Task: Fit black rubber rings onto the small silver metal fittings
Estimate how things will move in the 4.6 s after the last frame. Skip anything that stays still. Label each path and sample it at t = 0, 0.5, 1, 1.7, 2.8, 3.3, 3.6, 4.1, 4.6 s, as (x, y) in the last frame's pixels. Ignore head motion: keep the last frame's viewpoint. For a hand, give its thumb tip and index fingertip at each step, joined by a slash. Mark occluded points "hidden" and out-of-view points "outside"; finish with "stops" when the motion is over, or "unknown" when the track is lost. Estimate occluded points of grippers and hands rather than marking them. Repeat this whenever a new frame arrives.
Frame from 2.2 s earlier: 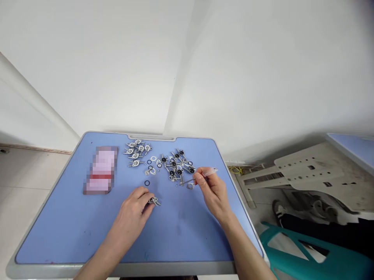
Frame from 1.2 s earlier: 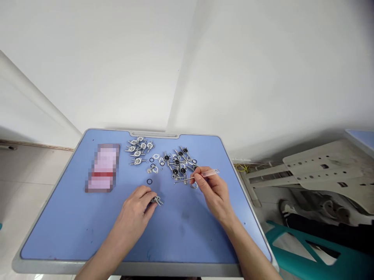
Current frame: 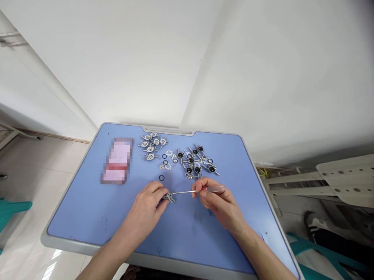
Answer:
screwdriver with clear and red handle: (198, 191) (199, 193) (199, 192) (198, 194) (200, 194) (199, 197) (197, 195) (193, 191) (189, 195)
right hand: (200, 188)/(196, 192) (198, 191)/(195, 196) (199, 191)/(196, 195) (200, 196)/(198, 200) (202, 196)/(200, 200) (199, 198)/(197, 205) (196, 190)/(193, 197) (196, 185)/(190, 188) (188, 193)/(187, 200)

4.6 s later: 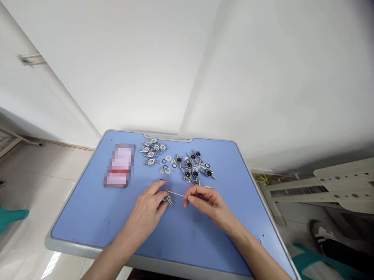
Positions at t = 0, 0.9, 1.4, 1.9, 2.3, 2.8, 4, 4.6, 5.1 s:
screwdriver with clear and red handle: (188, 198) (185, 193) (185, 193) (185, 193) (183, 189) (188, 184) (176, 193) (172, 197) (175, 198)
small silver metal fitting: (169, 200) (169, 200) (169, 200) (169, 200) (170, 200) (170, 201) (164, 206) stops
screwdriver with clear handle: hidden (232, 167) (218, 172) stops
left hand: (165, 199)/(171, 199) (165, 200)/(172, 200) (164, 200)/(171, 199) (165, 200)/(172, 200) (166, 200)/(172, 200) (166, 201)/(172, 200) (162, 207)/(169, 208) (161, 209)/(168, 208) (160, 208)/(165, 209)
right hand: (187, 195)/(186, 202) (224, 165)/(224, 156) (240, 164)/(238, 157) (208, 176)/(204, 172) (190, 187)/(184, 191) (183, 186)/(182, 190) (174, 199)/(170, 200) (172, 199)/(170, 205) (166, 207)/(166, 211)

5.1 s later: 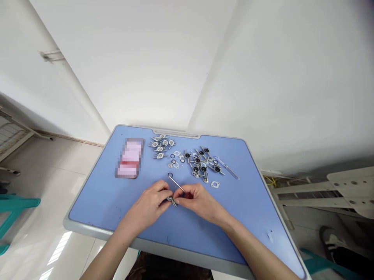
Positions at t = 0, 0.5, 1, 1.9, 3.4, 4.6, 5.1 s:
screwdriver with clear and red handle: (184, 191) (186, 190) (184, 191) (186, 189) (201, 184) (193, 185) (190, 187)
right hand: (175, 199)/(174, 203) (175, 198)/(174, 200) (176, 197)/(177, 199) (185, 197)/(178, 200) (196, 180)/(195, 175) (200, 184)/(200, 167) (195, 188)/(194, 171)

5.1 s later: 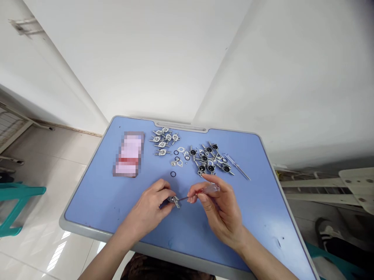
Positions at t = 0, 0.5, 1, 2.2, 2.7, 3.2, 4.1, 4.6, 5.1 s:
screwdriver with clear and red handle: (198, 194) (196, 195) (191, 197) (187, 203) (186, 204) (189, 204) (187, 194) (191, 191) (192, 188)
left hand: (172, 201)/(178, 200) (173, 201)/(179, 199) (173, 201)/(179, 198) (171, 200)/(177, 199) (171, 200)/(176, 201) (170, 200)/(176, 200) (170, 199)/(175, 199) (173, 197)/(175, 192) (172, 197)/(175, 191)
right hand: (203, 195)/(203, 177) (200, 197)/(200, 178) (200, 196)/(195, 182) (188, 196)/(185, 190) (186, 199)/(183, 193) (187, 197)/(188, 193) (184, 188)/(187, 182) (186, 185)/(187, 176) (187, 180)/(191, 171)

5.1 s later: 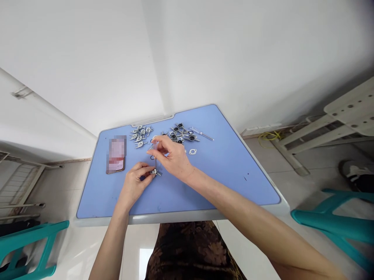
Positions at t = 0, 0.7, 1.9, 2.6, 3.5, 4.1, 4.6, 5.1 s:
screwdriver with clear and red handle: (155, 156) (153, 159) (152, 162) (152, 160) (156, 155) (163, 150) (164, 149) (172, 141)
right hand: (149, 151)/(151, 144) (151, 158)/(146, 153) (154, 159)/(144, 152) (153, 158)/(142, 150) (155, 152)/(152, 139) (164, 141)/(167, 129) (164, 141)/(167, 129) (172, 133)/(175, 122)

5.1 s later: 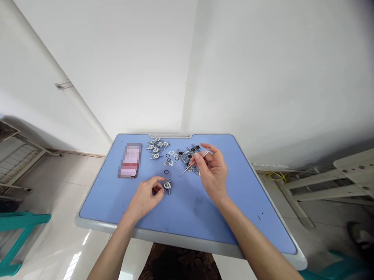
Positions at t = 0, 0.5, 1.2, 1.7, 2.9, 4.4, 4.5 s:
screwdriver with clear and red handle: (195, 163) (188, 153) (187, 155) (189, 155) (189, 170) (182, 171) (182, 171)
left hand: (161, 190)/(167, 182) (156, 184)/(163, 179) (155, 183)/(162, 179) (155, 182)/(161, 178) (167, 189)/(170, 188) stops
right hand: (196, 155)/(201, 146) (190, 153)/(195, 150) (189, 154)/(191, 153) (190, 154)/(194, 152) (192, 166)/(196, 161) (185, 164)/(190, 161) (184, 164)/(189, 161)

